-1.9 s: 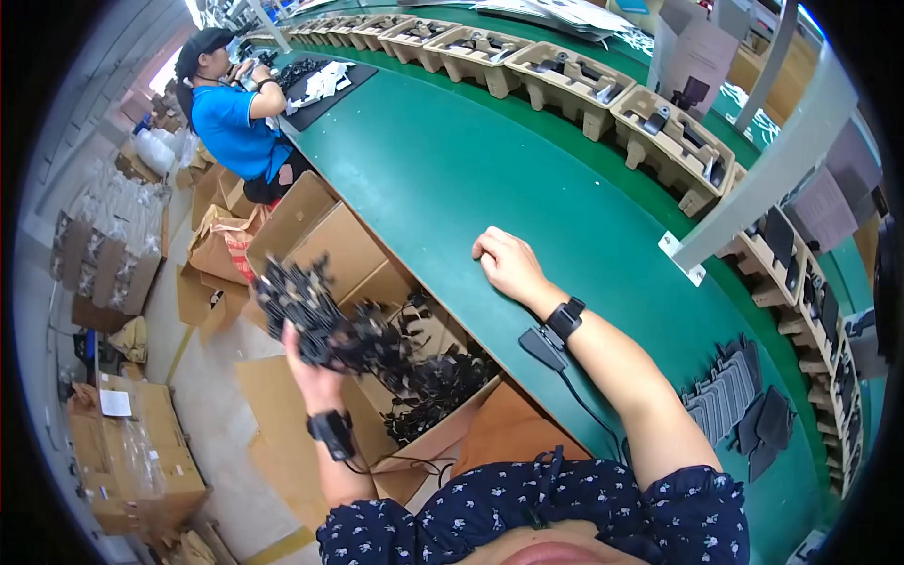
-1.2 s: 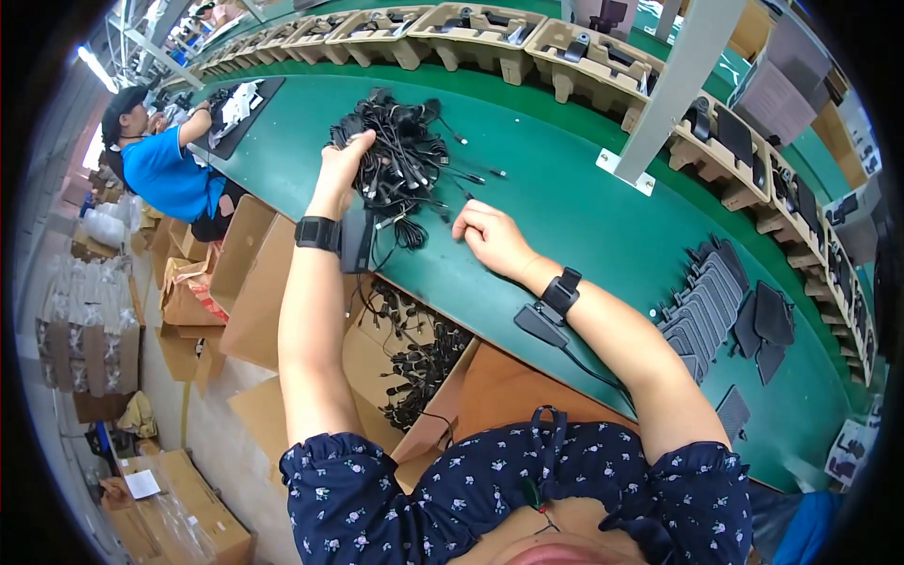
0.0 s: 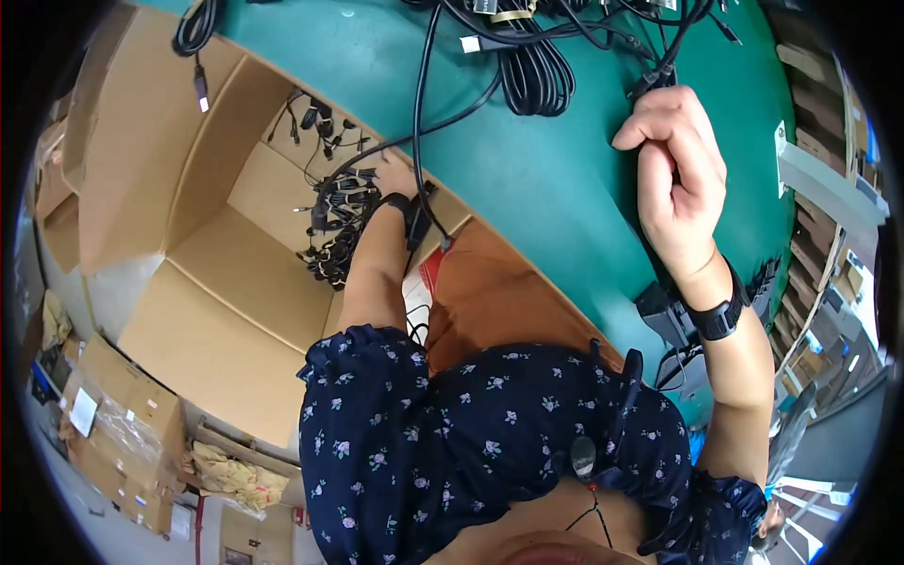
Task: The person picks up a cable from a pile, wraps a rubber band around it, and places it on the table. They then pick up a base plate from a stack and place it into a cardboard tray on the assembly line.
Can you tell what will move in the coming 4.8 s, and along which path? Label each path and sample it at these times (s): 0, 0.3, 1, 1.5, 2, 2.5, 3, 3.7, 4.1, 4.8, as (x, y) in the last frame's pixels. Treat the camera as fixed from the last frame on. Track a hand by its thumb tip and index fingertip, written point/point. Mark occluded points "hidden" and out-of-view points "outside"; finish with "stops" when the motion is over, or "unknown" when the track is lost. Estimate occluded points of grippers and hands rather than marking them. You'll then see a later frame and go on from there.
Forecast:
bunch of black coiled cables: (343, 226) (352, 219) (339, 238) hidden (684, 30) (722, 76) outside stops
coiled black USB cable: hidden hidden hidden hidden hidden hidden hidden hidden (818, 397) (856, 250)
left hand: (429, 180)/(406, 160) (432, 177)/(430, 167) (298, 239)/(314, 230) unknown
right hand: (657, 139)/(635, 142) (662, 144)/(641, 143) (639, 123)/(636, 129) (622, 127)/(604, 116) (757, 286)/(753, 279) unknown

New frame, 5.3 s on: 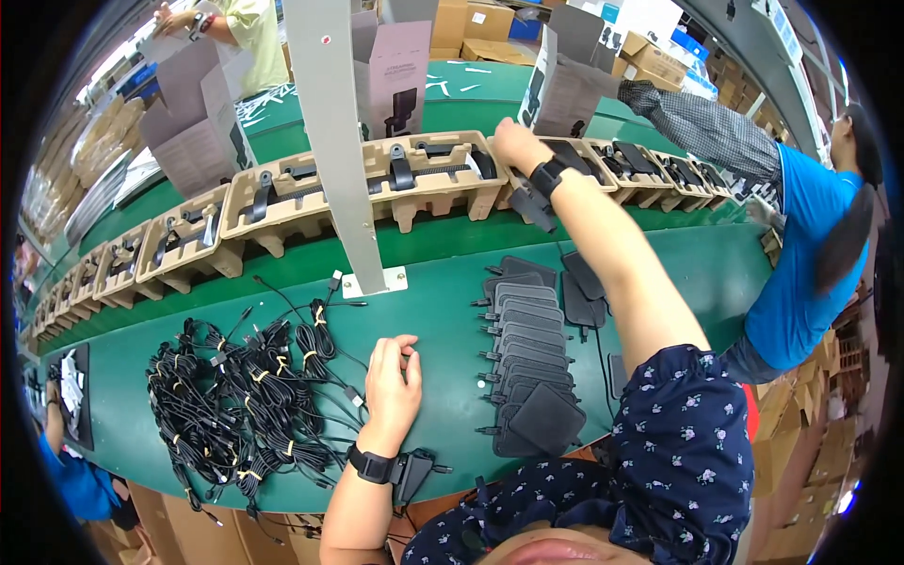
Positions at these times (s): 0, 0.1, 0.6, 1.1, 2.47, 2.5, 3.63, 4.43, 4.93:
coiled black USB cable: (321, 331) (321, 331) (321, 331) (321, 331) (321, 331) (321, 331) (375, 372) (453, 154) (420, 147)
left hand: (412, 356)/(413, 342) (403, 366)/(401, 352) (400, 360)/(400, 351) (391, 357)/(391, 349) (392, 348)/(393, 341) (392, 348)/(393, 340) (397, 340)/(417, 356) (404, 349)/(396, 338) (406, 350)/(399, 337)
right hand: (499, 144)/(507, 135) (479, 154)/(492, 145) (490, 163)/(503, 151) (546, 241)/(566, 218) (404, 214)/(405, 203) (387, 245)/(385, 237) (402, 373)/(352, 329) (441, 141)/(448, 133) (420, 144)/(437, 139)

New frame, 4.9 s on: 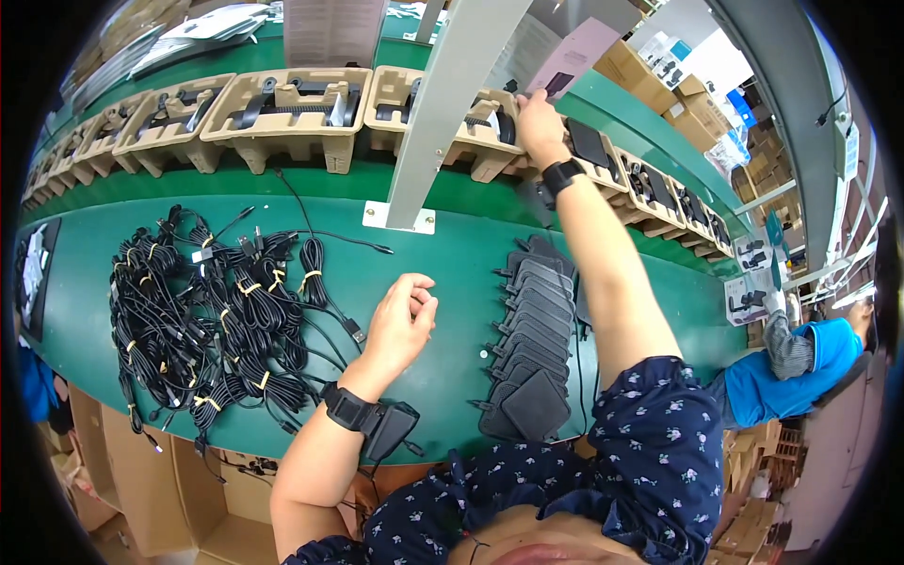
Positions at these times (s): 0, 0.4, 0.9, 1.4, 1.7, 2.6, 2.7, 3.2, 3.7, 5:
coiled black USB cable: (520, 99) (537, 121) (541, 119) hidden hidden hidden hidden hidden hidden hidden
coiled black USB cable: (312, 271) (312, 271) (312, 271) (312, 271) (312, 271) (312, 271) (312, 271) (312, 271) (312, 271) (456, 258)
black square base plate: (608, 274) (608, 274) (608, 274) (608, 274) (601, 267) (531, 92) (519, 104) (536, 124) stops
left hand: (435, 303)/(431, 286) (429, 306)/(427, 292) (425, 296)/(427, 287) (417, 296)/(419, 287) (415, 297)/(418, 287) (422, 301)/(426, 294) (424, 301)/(428, 294) (427, 302)/(431, 297) (431, 300)/(435, 296) (436, 297)/(444, 250)
right hand: (522, 97)/(540, 99) (527, 119)/(540, 122) (547, 114)/(553, 111) (611, 262)/(614, 229) (601, 296)/(603, 252) (558, 78)/(552, 68) (546, 83)/(539, 71) (577, 125)/(575, 118) (580, 140)/(578, 135) (457, 252)/(446, 231)

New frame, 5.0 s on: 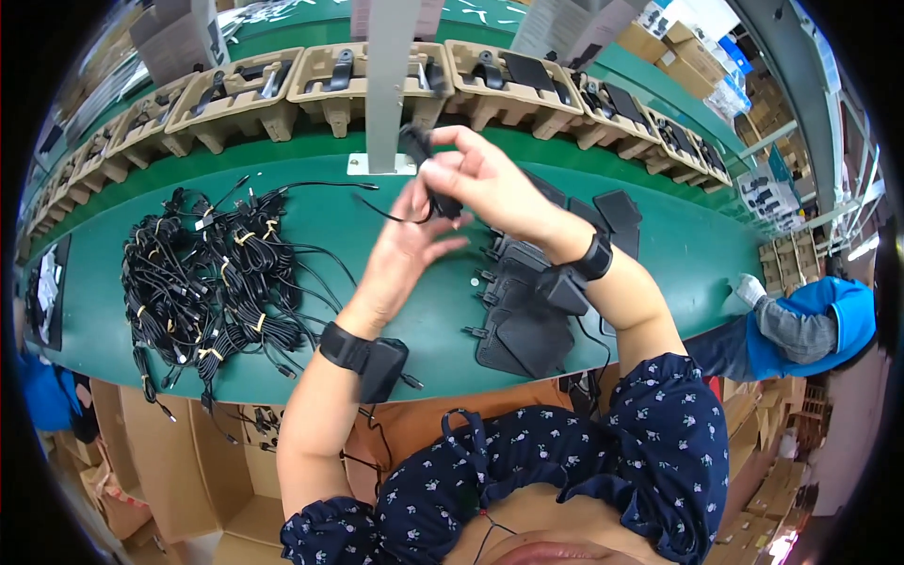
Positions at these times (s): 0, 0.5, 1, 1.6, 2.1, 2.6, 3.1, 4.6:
coiled black USB cable: (432, 177) (408, 231) (409, 244) (393, 229) (386, 214) (384, 207) (444, 178) hidden
black square base plate: (616, 212) (616, 212) (612, 215) (478, 28) (437, 60) (501, 71) stops
black square base plate: (535, 338) (535, 338) (535, 338) (535, 338) (535, 338) (535, 338) (535, 338) (514, 297)
black square base plate: hidden hidden hidden hidden hidden hidden (503, 345) (461, 339)
left hand: (417, 217)/(429, 180) (408, 209)/(423, 204) (422, 232)/(424, 224) (397, 209)/(406, 208) (396, 202)/(399, 187) (397, 217)/(414, 208) (458, 247)/(468, 229) (494, 307)/(507, 287)
right hand: (431, 169)/(422, 156) (533, 199)/(524, 172) (619, 222)/(615, 190) (494, 32)/(494, 36) (445, 58)/(462, 56) (395, 232)/(387, 187) (449, 190)/(433, 165) (536, 63)/(542, 56)

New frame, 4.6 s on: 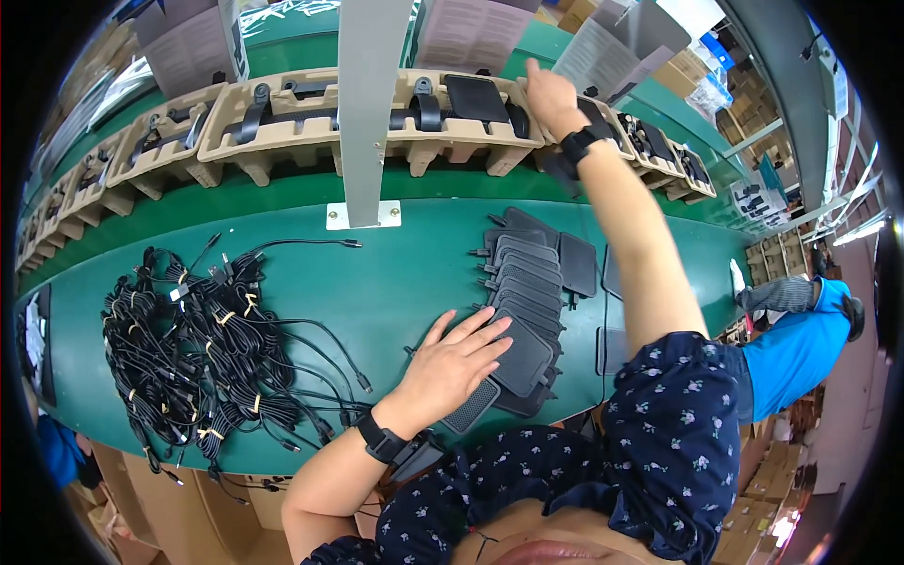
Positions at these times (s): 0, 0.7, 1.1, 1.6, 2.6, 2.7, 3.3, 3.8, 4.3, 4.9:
coiled black USB cable: hidden hidden hidden hidden hidden hidden (238, 315) (303, 210) (405, 257) (463, 260)
black square base plate: (517, 355) (519, 358) (510, 348) (496, 329) (357, 83) (424, 104) stops
black square base plate: (465, 400) (466, 403) (447, 395) stops
left hand: (497, 365)/(509, 344) (491, 367)/(508, 345) (485, 345)/(500, 324) (470, 326)/(452, 299) (458, 292)/(439, 266) (448, 294)/(430, 269) (415, 259)/(429, 247) (466, 295)/(438, 254) (410, 265)/(418, 265) (447, 308)/(462, 271)
right hand: (530, 85)/(535, 76) (546, 95)/(545, 94) (558, 107)/(552, 89) (492, 320)/(497, 272) (398, 67)/(424, 41) (393, 89)/(421, 46) (212, 312)/(247, 275) (295, 195)/(285, 200) (410, 271)/(390, 243) (469, 275)/(448, 240)

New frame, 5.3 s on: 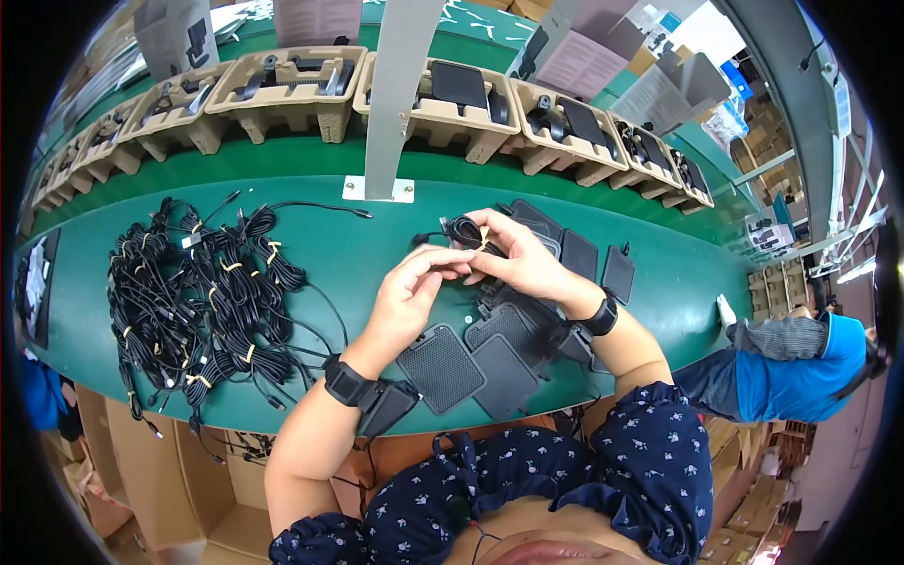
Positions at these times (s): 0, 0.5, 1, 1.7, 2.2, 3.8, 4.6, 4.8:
coiled black USB cable: (476, 237) (474, 242) (494, 214) (560, 110) hidden hidden hidden hidden
black square base plate: (578, 256) (578, 256) (578, 256) (578, 256) (578, 256) (520, 93) (388, 72) (388, 72)
left hand: (444, 276)/(470, 255) (442, 286)/(462, 249) (431, 277)/(462, 257) (409, 272)/(432, 257) (403, 280)/(432, 264) (412, 269)/(432, 257) (426, 269)/(439, 259) (435, 265)/(444, 250)
right hand: (471, 255)/(458, 226) (467, 270)/(447, 225) (487, 239)/(468, 202) (554, 97)/(570, 98) (554, 118)/(565, 115) (539, 77)/(549, 74) (432, 100)/(438, 98) (364, 208)/(393, 196)

